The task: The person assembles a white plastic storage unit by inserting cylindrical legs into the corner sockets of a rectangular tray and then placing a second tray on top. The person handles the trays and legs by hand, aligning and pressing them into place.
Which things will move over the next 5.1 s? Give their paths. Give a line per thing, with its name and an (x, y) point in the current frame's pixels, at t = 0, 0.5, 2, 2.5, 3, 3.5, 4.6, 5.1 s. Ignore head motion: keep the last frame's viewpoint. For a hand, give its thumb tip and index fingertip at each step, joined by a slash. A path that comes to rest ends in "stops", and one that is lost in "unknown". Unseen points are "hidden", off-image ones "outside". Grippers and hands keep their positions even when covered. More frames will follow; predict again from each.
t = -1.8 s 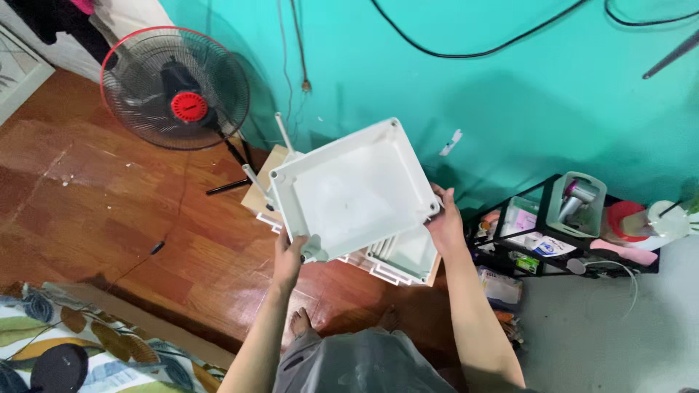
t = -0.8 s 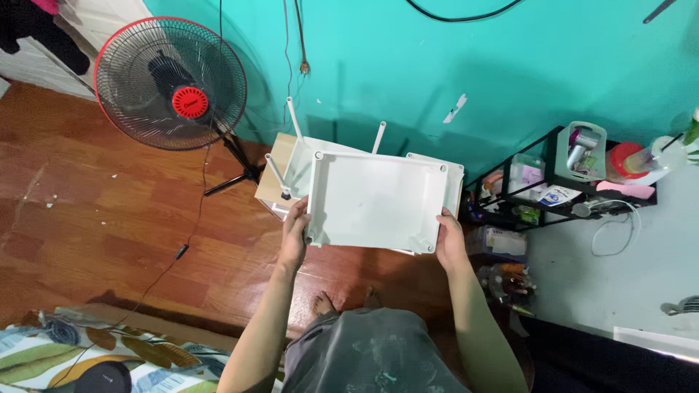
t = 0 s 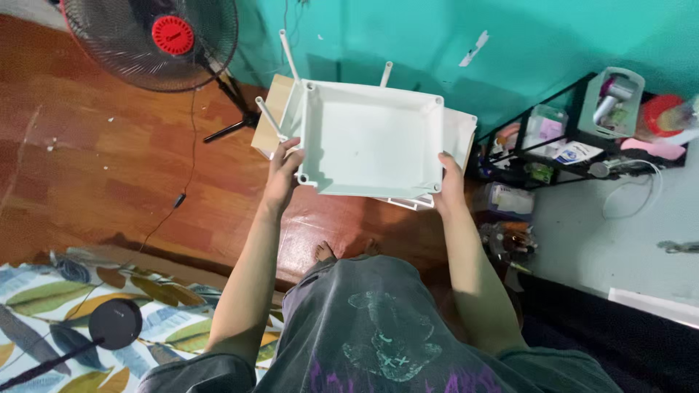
white rectangular plastic tray: (371, 140) (372, 145) (312, 94) (315, 97) (321, 99) (330, 93) (305, 87) (300, 70)
left hand: (299, 155)/(299, 142) (304, 160)/(302, 150) (240, 99)/(249, 88) (246, 108)/(253, 96) (292, 104)/(298, 90) (368, 148)/(375, 139) (294, 117)/(296, 111) (251, 107)/(251, 99)
right hand: (442, 156)/(431, 151) (443, 152)/(431, 148) (367, 126)/(373, 116) (368, 123)/(371, 113) (380, 148)/(380, 139) (374, 155)/(378, 154) (348, 123)/(342, 105) (235, 95)/(224, 77)

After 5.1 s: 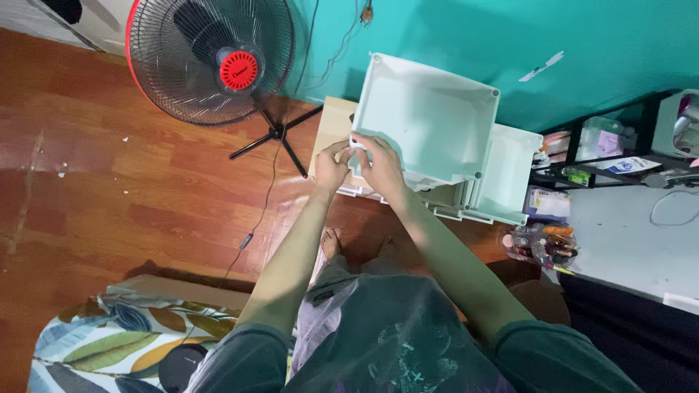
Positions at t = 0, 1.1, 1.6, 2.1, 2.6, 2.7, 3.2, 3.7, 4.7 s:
white rectangular plastic tray: (424, 118) (422, 122) (419, 127) (416, 139) (420, 136) (422, 135) (421, 142) (460, 148) (470, 157)
left hand: (353, 151)/(351, 142) (351, 153)/(349, 145) (351, 96)/(353, 84) (358, 94)/(367, 80) (360, 93)/(369, 86) (362, 92)/(371, 84) (354, 81)/(370, 69) (478, 104)/(496, 97) (534, 132)/(540, 128)
right hand: (360, 150)/(352, 133) (360, 153)/(353, 137) (375, 95)/(374, 70) (373, 83)/(369, 64) (378, 77)/(372, 70) (378, 78)/(372, 70) (382, 84)/(378, 65) (511, 122)/(516, 106) (505, 142)/(508, 132)

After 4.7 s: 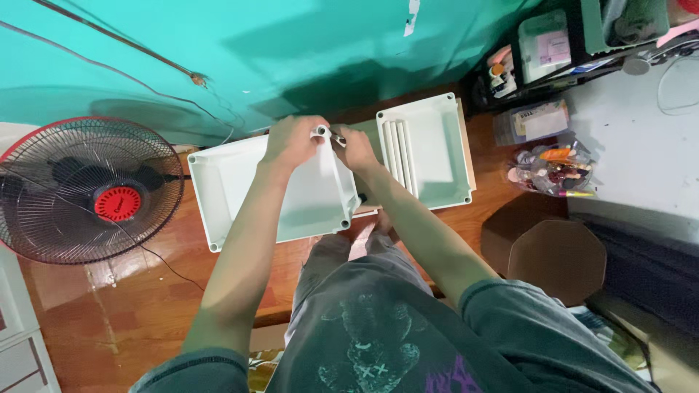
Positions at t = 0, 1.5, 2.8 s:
white rectangular plastic tray: (271, 189) (283, 172) (259, 182)
left hand: (320, 138)/(326, 129) (222, 133)/(226, 137) (208, 190)/(182, 177)
right hand: (330, 142)/(328, 130) (305, 99)/(321, 110) (307, 172)/(332, 147)

